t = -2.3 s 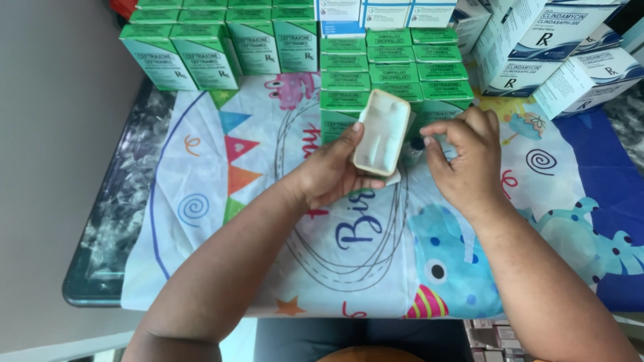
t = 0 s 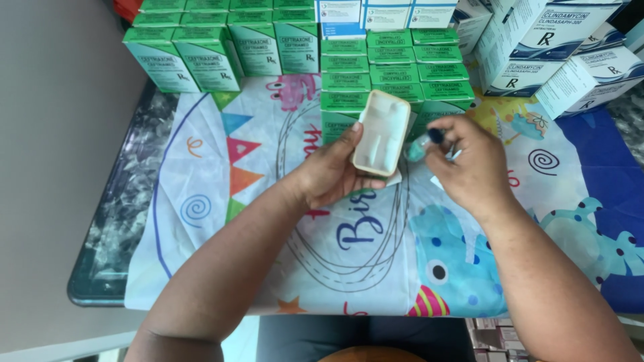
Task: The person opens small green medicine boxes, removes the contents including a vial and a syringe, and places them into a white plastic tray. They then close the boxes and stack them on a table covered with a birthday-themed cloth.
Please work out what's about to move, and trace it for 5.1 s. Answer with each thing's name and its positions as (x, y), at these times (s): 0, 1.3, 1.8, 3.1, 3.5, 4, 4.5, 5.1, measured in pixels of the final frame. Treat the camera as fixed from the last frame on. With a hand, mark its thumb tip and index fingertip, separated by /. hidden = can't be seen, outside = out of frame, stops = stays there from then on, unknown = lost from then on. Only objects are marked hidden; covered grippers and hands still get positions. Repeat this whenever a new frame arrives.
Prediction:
white plastic tray: (381, 134) (382, 136) (387, 138) (386, 138) (387, 141) (386, 141) (395, 179) (392, 159)
glass vial with dark cap: (424, 145) (367, 144) (370, 144) (371, 142) (372, 144) (371, 144) (374, 152) (376, 161)
clear glass ampoule: hidden (422, 143) (422, 143) (394, 158) (390, 153) (390, 155) (391, 157) (391, 160)
left hand: (356, 122)/(392, 140) (361, 130)/(386, 139) (373, 144)/(387, 134) (375, 151)/(387, 138) (376, 162)/(385, 132) (377, 165)/(386, 137) (406, 203)/(406, 149) (387, 182)/(393, 152)
right hand: (427, 152)/(432, 131) (383, 176)/(374, 148) (428, 140)/(437, 116) (408, 154)/(411, 144) (412, 149)/(424, 122) (404, 156)/(402, 147) (391, 155)/(404, 151) (387, 167)/(409, 143)

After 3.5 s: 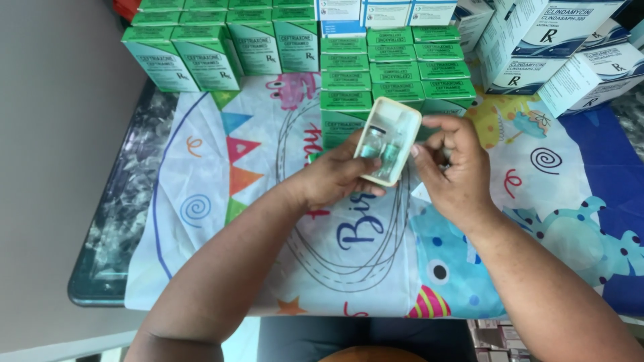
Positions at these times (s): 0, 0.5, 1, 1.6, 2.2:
white plastic tray: (388, 141) (387, 141) (396, 179) (393, 159) (394, 159)
glass vial with dark cap: (372, 144) (372, 144) (375, 152) (377, 161) (379, 163)
clear glass ampoule: (390, 153) (391, 155) (391, 158) (392, 161) (394, 166)
left hand: (377, 162)/(386, 131) (378, 165)/(387, 136) (407, 204)/(407, 149) (388, 182)/(394, 151) (387, 182)/(394, 156)
right hand: (413, 149)/(425, 122) (405, 156)/(403, 147) (392, 155)/(405, 151) (388, 167)/(411, 142) (394, 177)/(407, 142)

